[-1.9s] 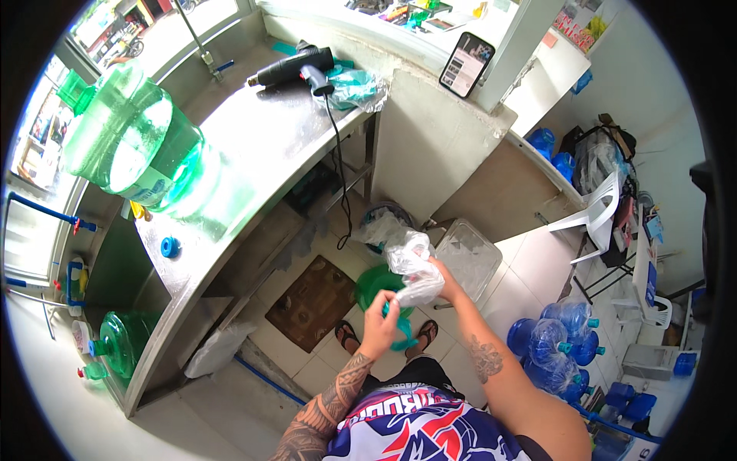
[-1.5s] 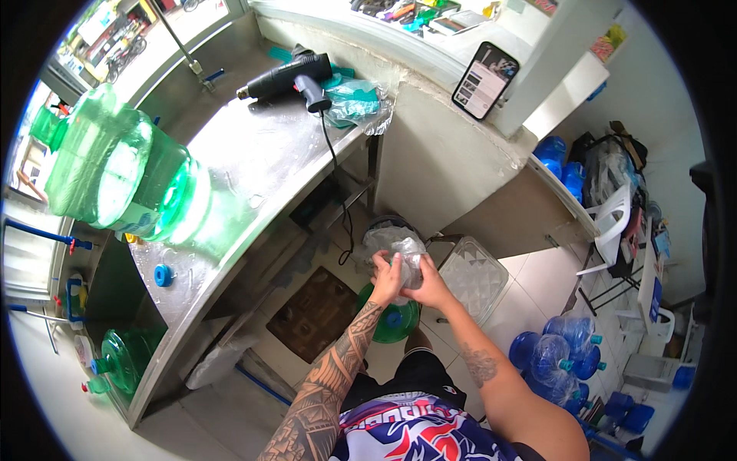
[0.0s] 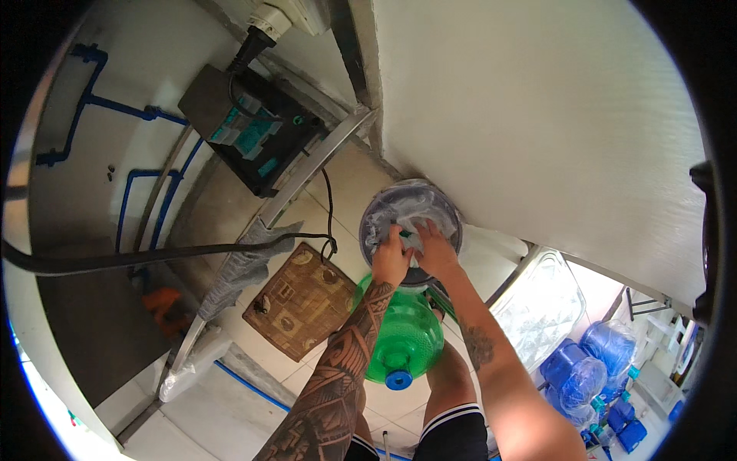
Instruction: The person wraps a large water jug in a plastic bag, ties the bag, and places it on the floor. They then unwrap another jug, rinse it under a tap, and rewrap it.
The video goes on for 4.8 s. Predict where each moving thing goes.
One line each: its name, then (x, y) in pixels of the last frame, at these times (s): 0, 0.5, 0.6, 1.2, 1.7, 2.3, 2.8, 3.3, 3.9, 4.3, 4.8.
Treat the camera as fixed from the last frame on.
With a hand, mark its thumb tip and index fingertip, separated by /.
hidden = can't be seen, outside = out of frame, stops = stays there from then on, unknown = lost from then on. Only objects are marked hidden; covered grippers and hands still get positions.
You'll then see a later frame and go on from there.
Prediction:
green water jug with blue cap: (397, 332) (397, 332) (397, 332) (387, 336) (322, 411) (312, 441) hidden hidden hidden hidden hidden
left hand: (408, 250)/(400, 224) (388, 281)/(375, 255) (356, 349)/(340, 326) (409, 362)/(407, 344) (336, 427)/(323, 421) (308, 448)/(308, 443) (161, 444)/(162, 440) (69, 391)/(64, 391) (74, 387)/(74, 388) stops
right hand: (416, 253)/(419, 223) (451, 306)/(456, 282) (468, 361)/(470, 341) unknown

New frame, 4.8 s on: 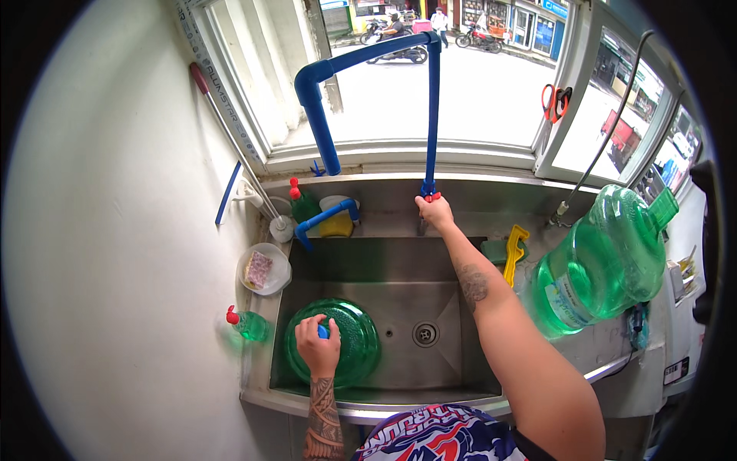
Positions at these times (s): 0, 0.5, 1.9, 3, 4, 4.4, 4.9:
green water jug with blue cap: (333, 343) (341, 338) (414, 320) (384, 317) (353, 330) (378, 315) (383, 322)
left hand: (331, 323)/(323, 319) (343, 312)/(334, 305) (456, 318)/(454, 309) (408, 271)/(399, 251) (338, 301)/(339, 281) (377, 268)/(364, 249) (393, 295)/(383, 288)
right hand: (415, 196)/(422, 208) (375, 248)/(373, 251) (349, 233)/(348, 238) (347, 226)/(339, 235) (339, 230)/(334, 238) (348, 251)/(344, 251) (430, 188)/(420, 207)

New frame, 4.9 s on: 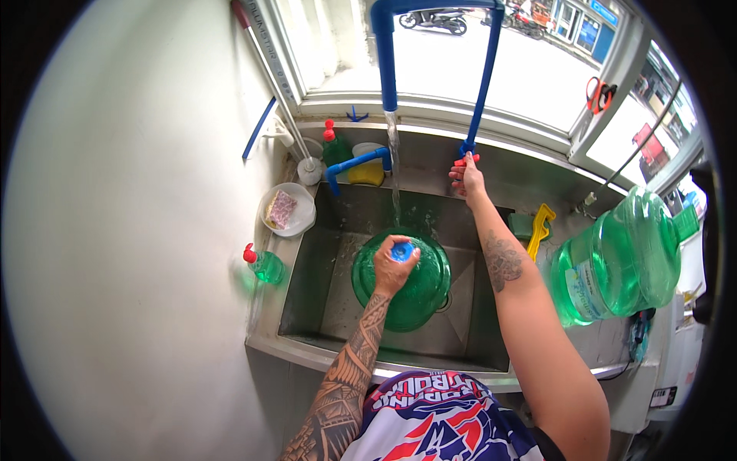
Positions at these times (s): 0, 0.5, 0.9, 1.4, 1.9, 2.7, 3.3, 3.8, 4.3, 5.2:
small green dish soap bottle with red cap: (265, 266) (265, 266) (268, 257) (310, 193) (329, 197) (283, 250) (263, 261) stops
round clear plastic bowl: (287, 210) (287, 210) (287, 210) (287, 210) (287, 210) (287, 210) (287, 210) (317, 225) (394, 225) (400, 228)
worn yellow and pink sponge: (280, 210) (280, 210) (280, 210) (280, 210) (280, 210) (280, 210) (280, 210) (311, 222) (398, 231) (396, 239)
left hand: (419, 251)/(409, 242) (381, 281)/(350, 265) (285, 252)/(272, 250) (291, 190)/(303, 187) (310, 187)/(322, 185) (295, 246)/(283, 242) (318, 235)/(280, 224) (332, 248)/(315, 251) (402, 258)/(385, 256) (408, 261)/(394, 249)
right hand: (467, 151)/(453, 169) (472, 162)/(450, 167) (452, 303)/(448, 309) (481, 307)/(478, 311) (478, 318)/(474, 321) (467, 319)/(467, 321) (465, 256)/(460, 261) (451, 155)/(450, 173) (451, 159)/(457, 177) (392, 255)/(392, 228)

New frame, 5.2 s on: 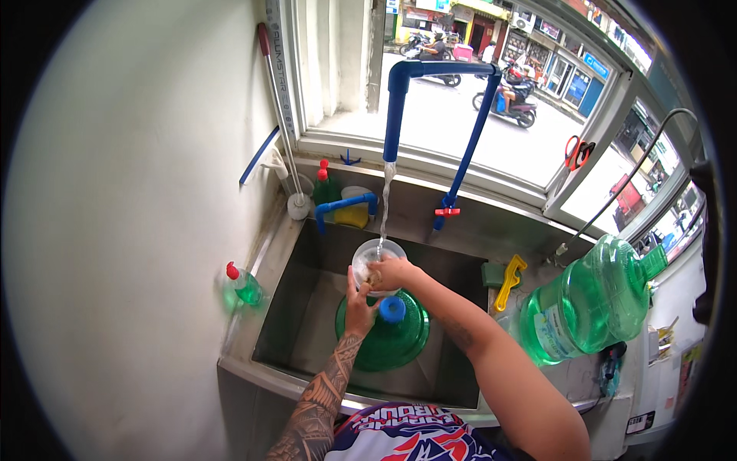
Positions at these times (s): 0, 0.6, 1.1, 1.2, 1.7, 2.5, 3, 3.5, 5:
green water jug with blue cap: (385, 331) (385, 331) (385, 331) (385, 331) (385, 331) (385, 331) (385, 331) (385, 331) (380, 305)
round clear plastic bowl: (379, 266) (378, 264) (378, 264) (377, 264) (376, 263) (381, 235) (395, 250) (337, 241) (272, 239)
worn yellow and pink sponge: (374, 277) (371, 267) (370, 266) (373, 266) (372, 266) (379, 235) (385, 235) (334, 236) (267, 238)
left hand: (384, 298)/(372, 286) (383, 297)/(372, 286) (382, 298)/(371, 287) (382, 298)/(371, 286) (381, 298)/(372, 286) (382, 266)/(368, 254) (390, 281)/(378, 269) (344, 269)/(328, 263) (407, 259)/(391, 246)
right hand: (369, 291)/(371, 266) (375, 285)/(369, 259) (374, 280)/(372, 262) (378, 281)/(380, 266) (378, 280)/(380, 270) (380, 225)/(375, 217) (384, 249)/(385, 234) (391, 264)/(393, 253) (436, 198)/(425, 215)

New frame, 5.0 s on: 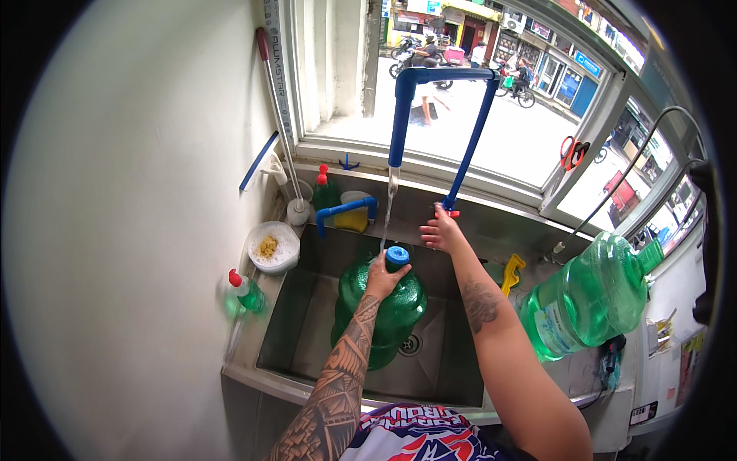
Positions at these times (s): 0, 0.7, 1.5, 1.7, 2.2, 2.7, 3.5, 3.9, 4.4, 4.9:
green water jug with blue cap: (381, 311) (355, 305) (367, 323) (373, 321) (374, 321) (375, 320) (410, 340) (407, 337) (403, 346) (400, 347)
worn yellow and pink sponge: (267, 247) (267, 247) (267, 227) (307, 231) (397, 303) (403, 289) (405, 292) (396, 299) (402, 308) (393, 314)
left hand: (407, 265)/(391, 253) (342, 262)/(324, 264) (394, 305)/(380, 293) (397, 308)/(383, 293) (400, 311)/(378, 294) (392, 308)/(375, 297) (410, 320)/(403, 301) (410, 321)/(399, 294) (398, 327)/(383, 295) (377, 304)/(363, 300)
right hand: (435, 204)/(424, 221) (442, 211)/(417, 212) (269, 235)/(269, 221) (314, 241)/(303, 228) (393, 304)/(398, 288) (397, 290)/(401, 277) (404, 300)/(405, 288) (381, 301)/(382, 294) (401, 301)/(394, 293) (384, 328)/(389, 308)

